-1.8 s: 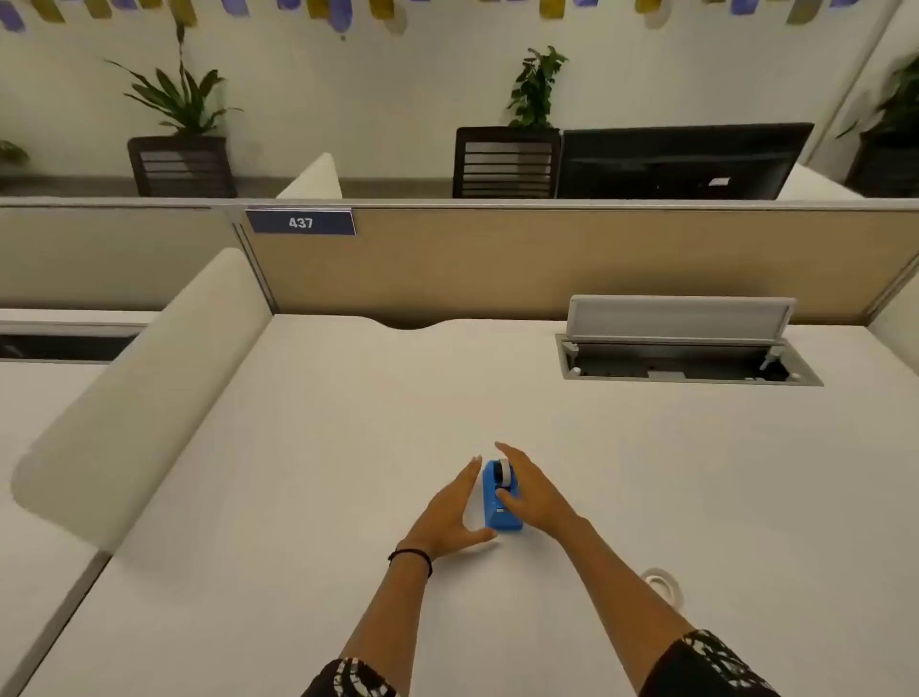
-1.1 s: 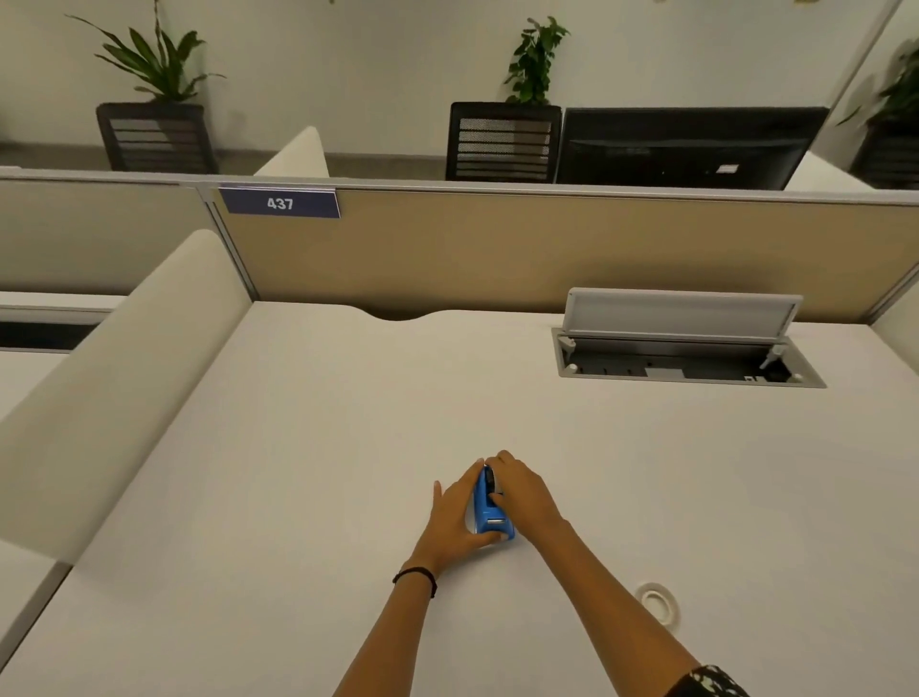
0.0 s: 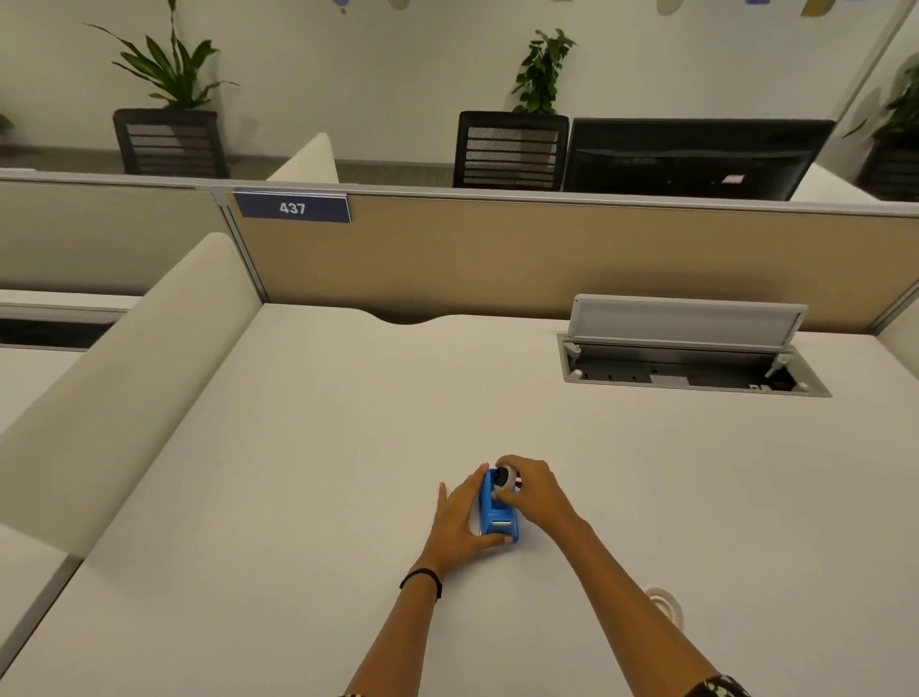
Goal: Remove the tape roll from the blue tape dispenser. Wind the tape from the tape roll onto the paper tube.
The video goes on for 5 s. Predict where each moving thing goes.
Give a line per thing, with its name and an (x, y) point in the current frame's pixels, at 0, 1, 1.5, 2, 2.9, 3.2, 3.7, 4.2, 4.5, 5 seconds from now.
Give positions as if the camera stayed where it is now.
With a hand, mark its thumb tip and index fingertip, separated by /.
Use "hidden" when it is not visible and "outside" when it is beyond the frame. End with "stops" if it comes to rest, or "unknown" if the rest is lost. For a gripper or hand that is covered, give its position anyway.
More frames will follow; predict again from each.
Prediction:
small thin white tape roll: (507, 477) (541, 507) (530, 534) (514, 544) (515, 553) (509, 554) (510, 551) (514, 552) (514, 553) (526, 555)
black plastic spindle core: (501, 477) (540, 508) (531, 535) (514, 545) (516, 554) (510, 555) (511, 553) (514, 554) (514, 555) (527, 557)
left hand: (515, 529)/(489, 465) (472, 528)/(452, 502) (533, 539)/(539, 521) (513, 542)/(515, 529) (512, 549)/(517, 537) (507, 549)/(508, 534) (506, 550)/(506, 534) (508, 550)/(505, 536) (512, 553)/(508, 544) (511, 552)/(520, 539)
right hand: (491, 491)/(496, 475) (527, 512)/(524, 490) (525, 534)/(524, 526) (521, 534)/(516, 527) (520, 547)/(526, 543) (516, 547)/(521, 545) (513, 547)/(518, 530) (513, 555)/(510, 534) (512, 555)/(512, 539) (525, 553)/(530, 538)

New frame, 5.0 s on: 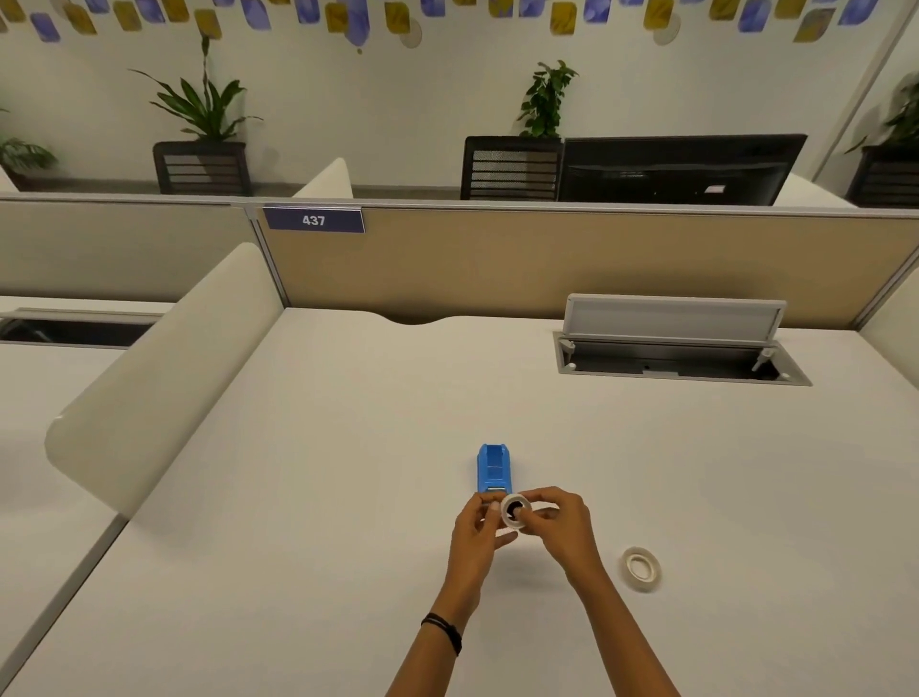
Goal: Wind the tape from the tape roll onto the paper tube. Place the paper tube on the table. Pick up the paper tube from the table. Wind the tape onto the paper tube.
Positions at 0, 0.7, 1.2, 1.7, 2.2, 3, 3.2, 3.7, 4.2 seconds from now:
small thin white tape roll: (515, 510) (552, 518) (623, 447) (613, 451) stops
black plastic spindle core: (515, 510) (512, 538) (507, 531) (519, 537) (534, 544) (525, 557) (521, 552) (525, 550) (521, 538)
larger clear tape roll: (640, 568) (640, 568) (640, 568) (640, 568) (641, 564) (574, 571) (545, 560) (536, 549) (529, 538)
left hand: (501, 503)/(509, 494) (511, 533)/(518, 525) (503, 525)/(510, 519) (515, 530)/(522, 524) (530, 537)/(539, 531) (524, 550)/(531, 542) (523, 548)/(528, 538) (522, 540)/(524, 530) (519, 528)/(522, 523)
right hand: (514, 507)/(519, 496) (555, 510)/(555, 514) (628, 448)/(632, 449) (643, 477)/(635, 472) (622, 573)/(639, 539) (552, 575)/(553, 553) (533, 546)/(535, 530) (527, 530)/(525, 525) (524, 521)/(519, 516)

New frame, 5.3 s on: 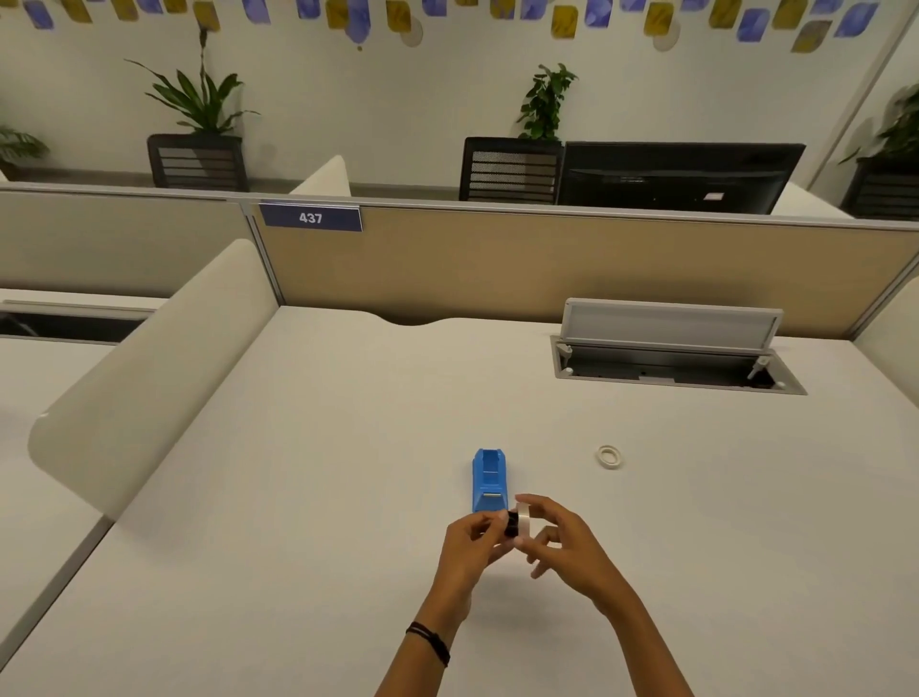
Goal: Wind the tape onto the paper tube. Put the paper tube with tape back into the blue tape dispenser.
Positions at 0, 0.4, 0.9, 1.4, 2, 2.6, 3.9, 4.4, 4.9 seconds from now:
black plastic spindle core: (513, 523) (513, 521) (515, 519) (514, 523) (514, 522) hidden (494, 452) (494, 454) (488, 460)
larger clear tape roll: (523, 522) (523, 519) (522, 517) (523, 521) (520, 520) (510, 532) (491, 455) stops
left hand: (507, 513)/(517, 510) (511, 514)/(511, 515) (513, 517)/(517, 501) (515, 515)/(519, 512) (514, 513)/(512, 513) (504, 526)/(504, 525) (507, 502)/(478, 448) stops
right hand: (510, 534)/(513, 496) (509, 529)/(513, 490) (512, 532)/(515, 489) (513, 543)/(513, 493) (508, 539)/(512, 493) (499, 539)/(504, 512) (478, 465)/(487, 450) (480, 467)/(487, 452) (483, 466)/(490, 433)

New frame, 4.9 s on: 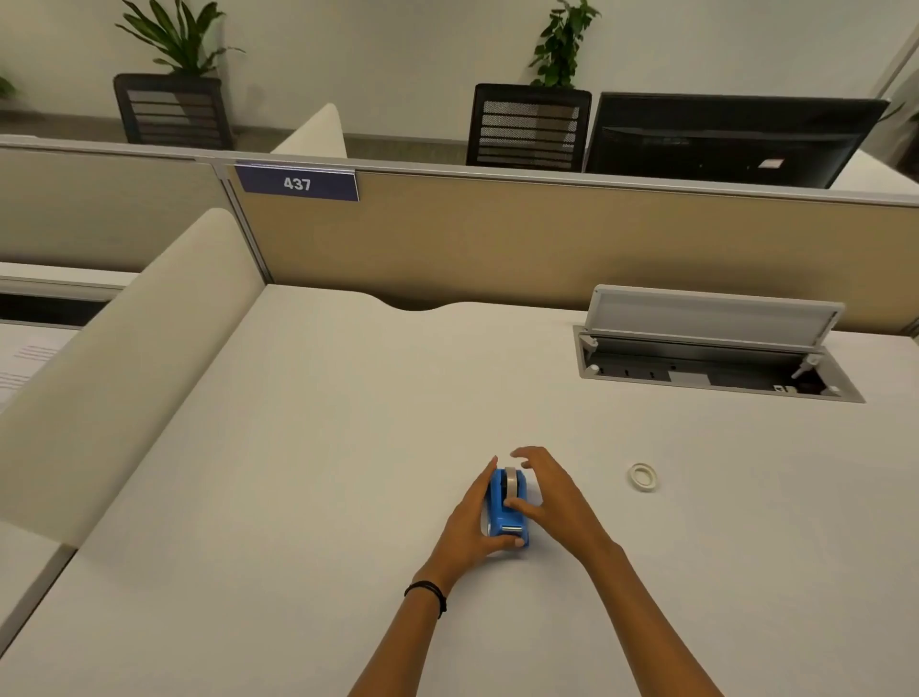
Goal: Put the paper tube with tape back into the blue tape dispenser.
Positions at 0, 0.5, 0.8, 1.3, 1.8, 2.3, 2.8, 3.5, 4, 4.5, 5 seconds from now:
left hand: (528, 534)/(494, 463) (527, 532)/(500, 465) (523, 522)/(502, 467) (515, 486)/(508, 462) (512, 501)/(508, 469) (508, 480)/(506, 466) (513, 482)/(512, 468) (513, 486)/(509, 466) (512, 493)/(506, 468) stops
right hand: (502, 495)/(511, 453) (509, 503)/(509, 469) (508, 504)/(509, 468) (516, 501)/(512, 486) (509, 501)/(506, 477) (516, 514)/(509, 500) (520, 503)/(512, 484) (517, 487)/(511, 466) (514, 487)/(511, 487) (512, 485)/(506, 473) (512, 476)/(514, 478)

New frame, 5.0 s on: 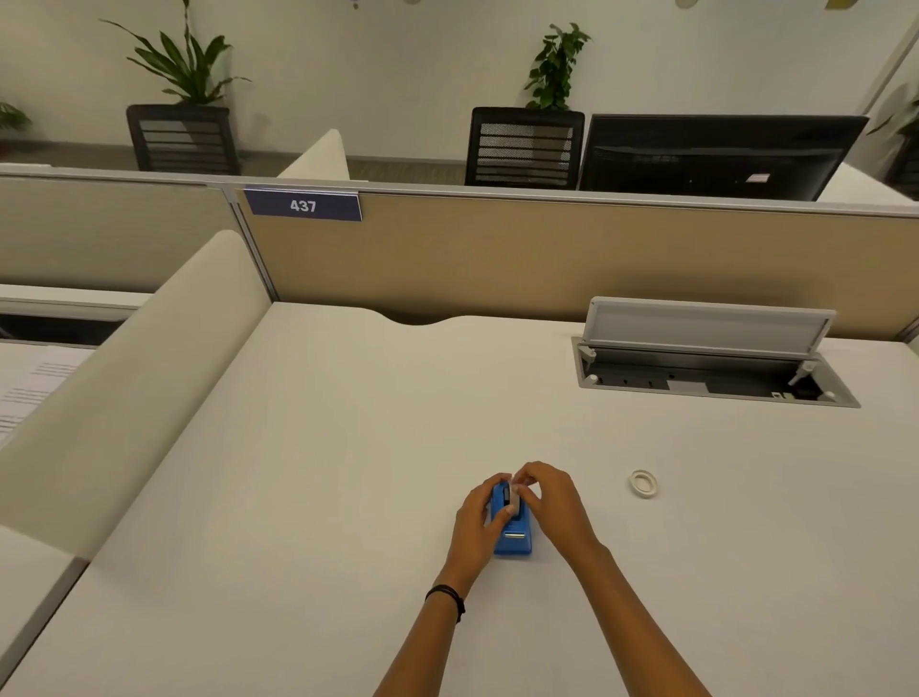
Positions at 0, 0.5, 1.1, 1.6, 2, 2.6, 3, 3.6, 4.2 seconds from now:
right hand: (513, 483)/(515, 486) (509, 486)/(515, 478) (515, 481)/(516, 482) (513, 483)/(517, 480) (516, 504)/(515, 489) (509, 488)/(517, 483) (521, 484)/(517, 488) (509, 509)/(509, 475) (503, 504)/(505, 473)

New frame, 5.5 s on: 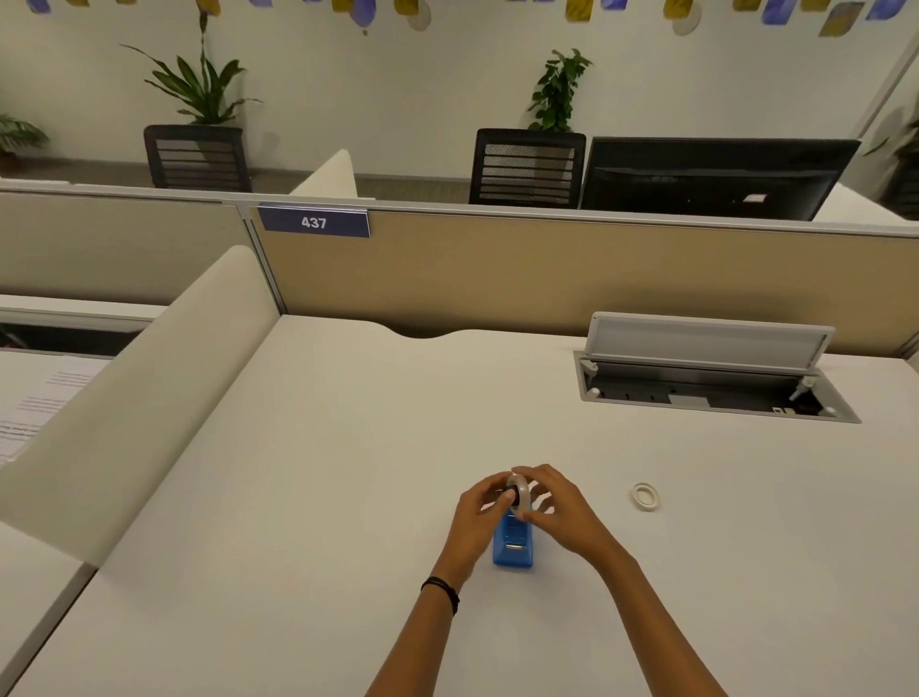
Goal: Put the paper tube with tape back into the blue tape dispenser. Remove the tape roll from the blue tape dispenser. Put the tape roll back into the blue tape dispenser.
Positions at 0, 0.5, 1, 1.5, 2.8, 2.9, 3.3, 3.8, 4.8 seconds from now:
left hand: (511, 489)/(515, 474) (511, 493)/(507, 490) (506, 488)/(522, 489) (507, 490)/(514, 477) (521, 516)/(509, 486) (522, 516)/(509, 485) (523, 518)/(510, 485) (503, 502)/(509, 487) (505, 499)/(509, 485)
right hand: (514, 508)/(510, 471) (525, 490)/(530, 477) (516, 502)/(523, 473) (512, 501)/(515, 476) (512, 509)/(517, 488) (513, 505)/(516, 489) (516, 496)/(514, 494) (511, 501)/(510, 504) (508, 518)/(516, 529)

